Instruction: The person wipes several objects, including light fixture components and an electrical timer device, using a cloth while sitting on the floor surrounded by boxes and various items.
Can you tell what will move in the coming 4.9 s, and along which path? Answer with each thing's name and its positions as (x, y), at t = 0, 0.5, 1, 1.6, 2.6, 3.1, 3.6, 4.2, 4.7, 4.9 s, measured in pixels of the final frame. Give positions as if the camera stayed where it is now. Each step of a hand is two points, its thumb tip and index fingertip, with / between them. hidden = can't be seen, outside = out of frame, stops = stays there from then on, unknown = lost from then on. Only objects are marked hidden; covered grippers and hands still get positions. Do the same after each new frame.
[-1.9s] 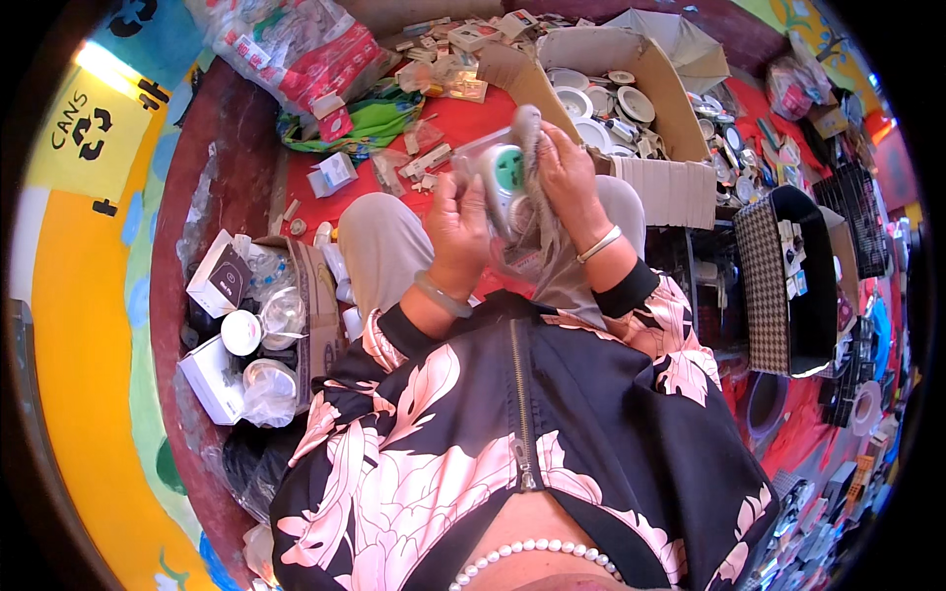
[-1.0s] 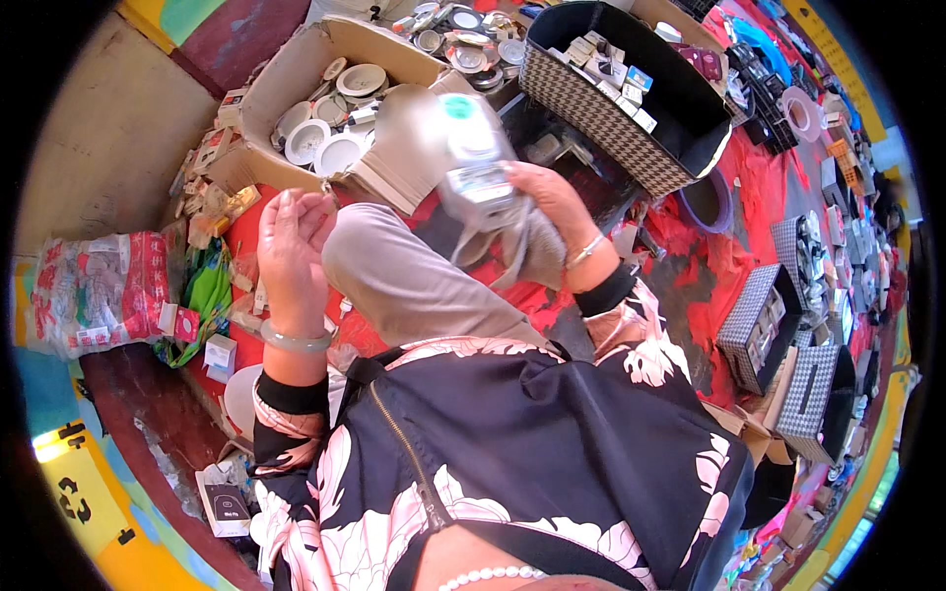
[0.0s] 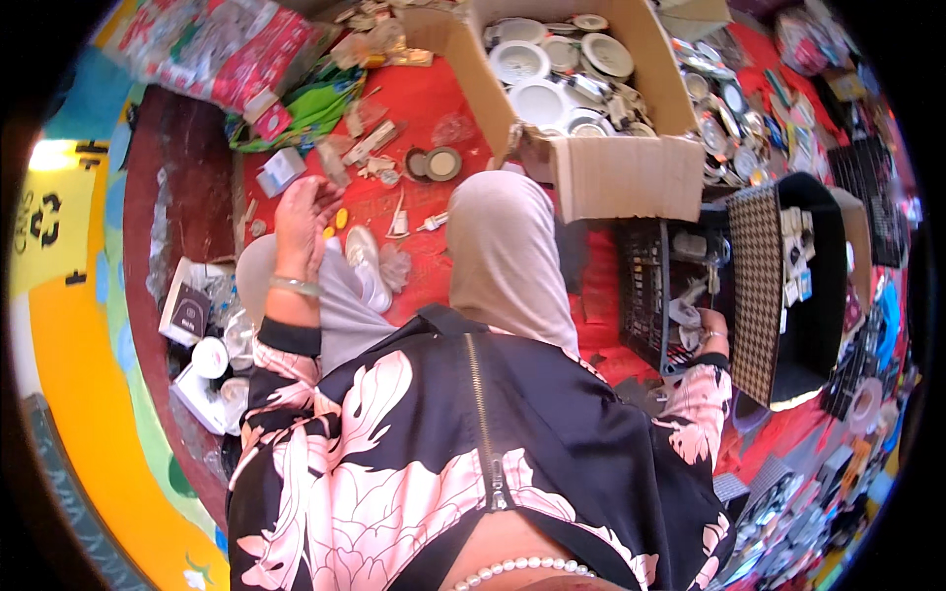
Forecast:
grey wiping cloth: (686, 319) (603, 190) (431, 115) (385, 155) (404, 66) (262, 87) (339, 55) (283, 89) (249, 122) (283, 99)
round downlight with brown rim and white wire: (418, 164) (418, 164) (418, 164) (397, 187) (299, 102) (285, 99) (339, 114) (307, 119) (269, 107) (284, 118)
left hand: (310, 180)/(321, 181) (270, 140)/(281, 147) (375, 215)/(376, 218) (394, 190)/(383, 189) (247, 117)/(292, 86) (269, 81)/(299, 57) (278, 100)/(321, 79) (258, 101)/(294, 76) (239, 114)/(269, 85) (248, 103)/(275, 81)
right hand: (692, 306)/(686, 313) (653, 145)/(639, 139) (460, 75)/(446, 78) (405, 118)/(391, 126) (474, 36)/(453, 32) (288, 91)/(273, 77) (347, 54)/(352, 48) (291, 74)/(293, 61) (279, 144)/(254, 140) (314, 102)/(289, 100)

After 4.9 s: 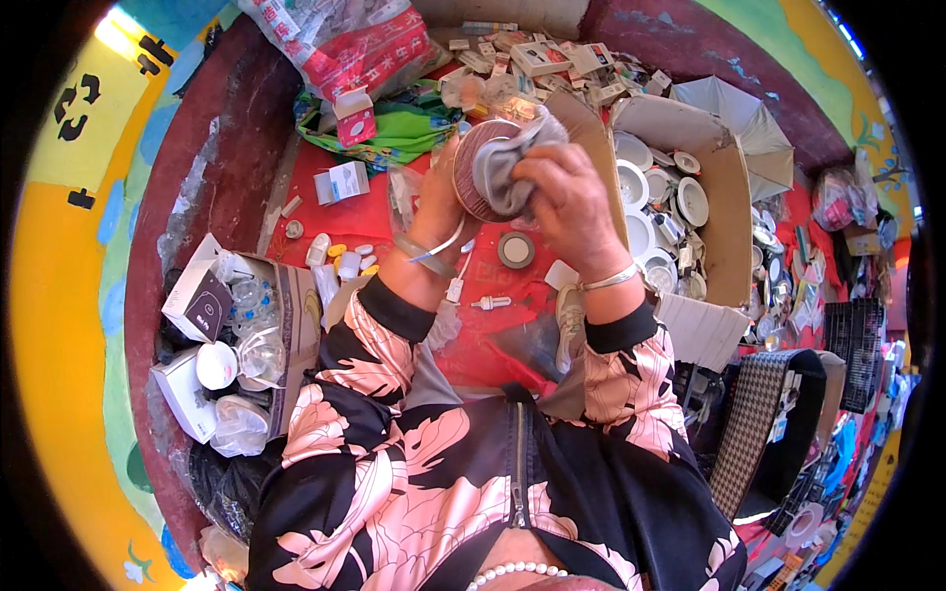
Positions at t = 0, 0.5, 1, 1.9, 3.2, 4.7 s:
grey wiping cloth: (514, 163) (549, 159) (485, 172) (503, 164) (516, 206) (604, 191)
round downlight with brown rim and white wire: (485, 170) (516, 187) (482, 164) (469, 150) (493, 160) (474, 152)
left hand: (468, 135)/(500, 127) (484, 137)/(517, 144) (463, 141)/(489, 144) (446, 134)/(480, 125) (468, 132)/(481, 136) (452, 138)/(475, 123)
right hand: (543, 187)/(525, 171) (567, 162)/(559, 129) (502, 201)/(485, 186) (504, 204)/(481, 171) (526, 173)/(544, 185) (655, 136)/(628, 138)

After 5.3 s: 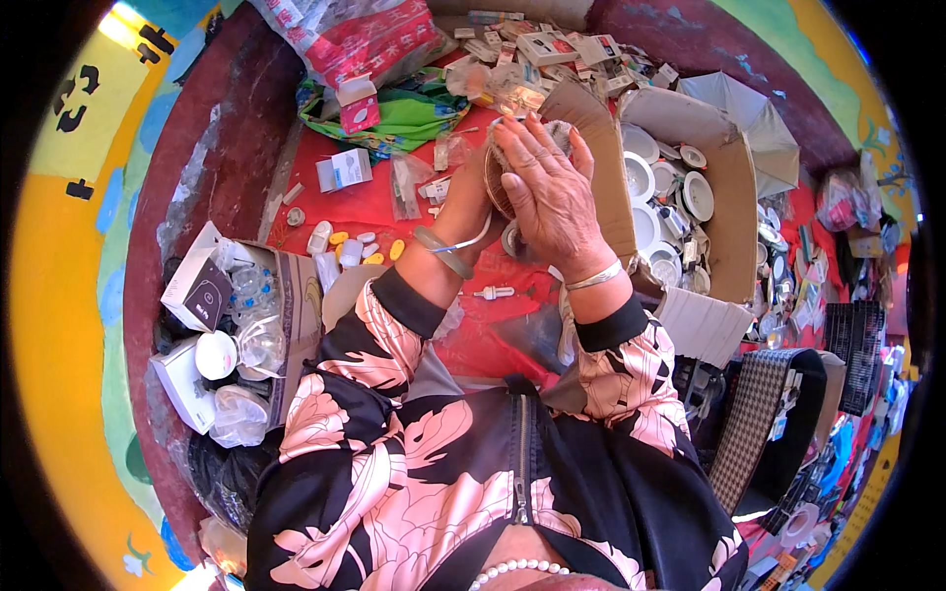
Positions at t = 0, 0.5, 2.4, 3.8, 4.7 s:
grey wiping cloth: (553, 139) (592, 183) (599, 138) (572, 194) (599, 185)
round downlight with brown rim and white wire: (504, 170) (540, 198) (506, 134) (535, 160) (500, 146)
left hand: (497, 139)/(521, 132) (523, 152)/(544, 155) (470, 116)/(496, 116) (494, 120)/(536, 131) (459, 106)/(501, 115)
right hand: (508, 175)/(504, 132) (628, 127)/(594, 133) (645, 135)/(630, 120) (581, 167)/(563, 147) (651, 159)/(645, 134)

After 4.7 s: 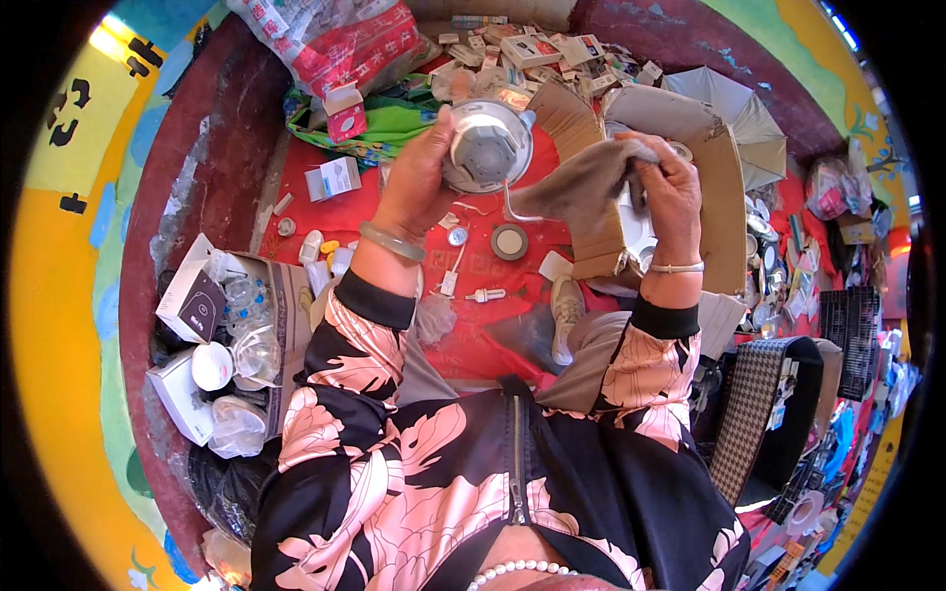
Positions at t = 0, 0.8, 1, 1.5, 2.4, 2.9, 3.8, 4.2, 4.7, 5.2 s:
grey wiping cloth: (584, 183) (572, 244) (586, 256) (567, 236) (575, 237) (612, 190) (552, 206) (545, 208) (577, 203) (560, 217)
round downlight with brown rim and white wire: (485, 148) (537, 219) (536, 244) (530, 221) (527, 225) (492, 163) (506, 182) (502, 180) (480, 159) (508, 187)
left hand: (443, 110)/(485, 118) (524, 173)/(542, 198) (537, 196)/(548, 226) (522, 174)/(532, 207) (518, 174)/(531, 208) (453, 122)/(492, 126) (487, 147)/(521, 148) (477, 141)/(511, 140) (436, 123)/(470, 117) (489, 143)/(517, 152)
right hand: (635, 155)/(628, 130) (555, 185)/(547, 170) (543, 205)/(533, 187) (561, 202)/(543, 195) (558, 198)/(547, 193) (641, 145)/(629, 140) (553, 184)/(534, 153) (555, 188)/(532, 160) (606, 155)/(593, 135) (547, 173)/(554, 162)

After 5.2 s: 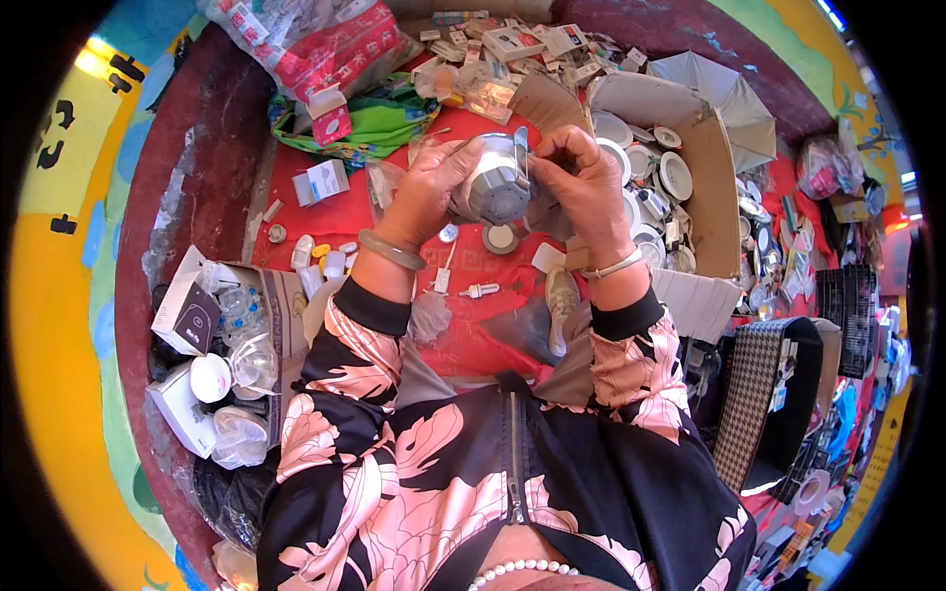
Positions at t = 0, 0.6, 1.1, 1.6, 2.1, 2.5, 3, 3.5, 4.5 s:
grey wiping cloth: (548, 210) (526, 208) (523, 206) (518, 206) (584, 148) (656, 159) (526, 155) (479, 179) (542, 161)
round downlight with brown rim and white wire: (494, 182) (478, 170) (473, 172) (457, 149) (447, 135) (430, 130) (461, 136) (480, 137) (497, 139)
left hand: (472, 138)/(501, 146) (459, 127)/(491, 133) (446, 127)/(479, 132) (411, 115)/(452, 115) (408, 113)/(436, 103) (392, 126)/(411, 110) (426, 125)/(447, 110) (450, 133)/(476, 122) (456, 124)/(486, 108)
right hand: (533, 165)/(539, 154) (522, 171)/(527, 123) (526, 174)/(521, 131) (520, 185)/(508, 151) (652, 134)/(655, 112) (694, 137)/(685, 119) (575, 122)/(567, 100) (486, 155)/(480, 134) (543, 137)/(549, 120)

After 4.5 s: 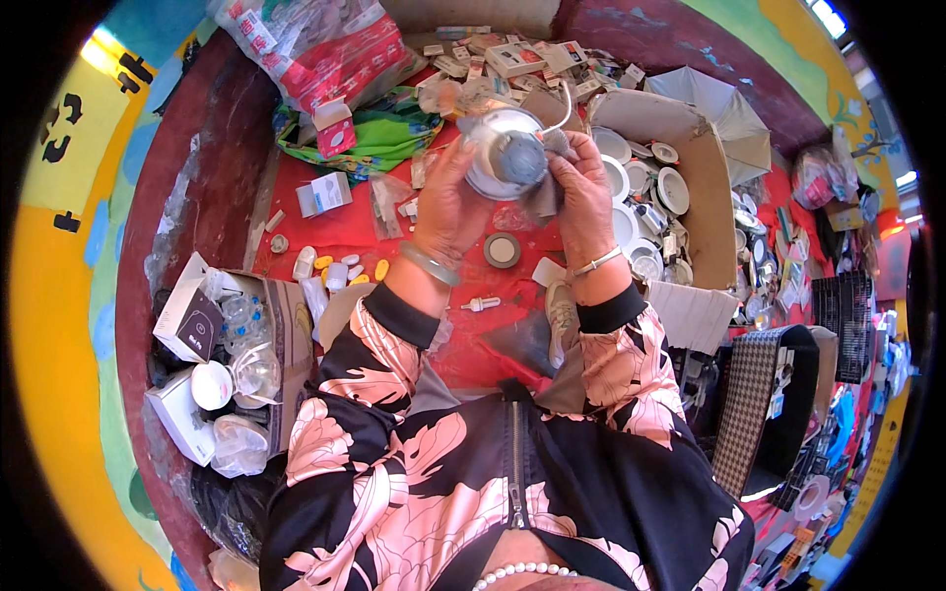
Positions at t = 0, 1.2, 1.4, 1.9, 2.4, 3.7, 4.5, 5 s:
grey wiping cloth: (548, 177) (551, 204) (553, 204) (542, 214) (559, 208) (500, 230) (536, 170) (493, 187)
round downlight with brown rim and white wire: (507, 155) (506, 190) (502, 189) (496, 184) (501, 179) (476, 156) (462, 145) (472, 154)
left hand: (469, 140)/(496, 125) (488, 157)/(506, 155) (483, 156)/(502, 151) (480, 156)/(500, 151) (475, 151)/(494, 145) (445, 147)/(458, 129) (426, 143)/(441, 130) (440, 148)/(457, 136)
right hand: (550, 154)/(555, 138) (566, 192)/(540, 173) (568, 194)/(546, 175) (562, 191)/(543, 176) (588, 175)/(572, 163) (507, 196)/(505, 184) (556, 159)/(545, 144) (500, 196)/(492, 175)

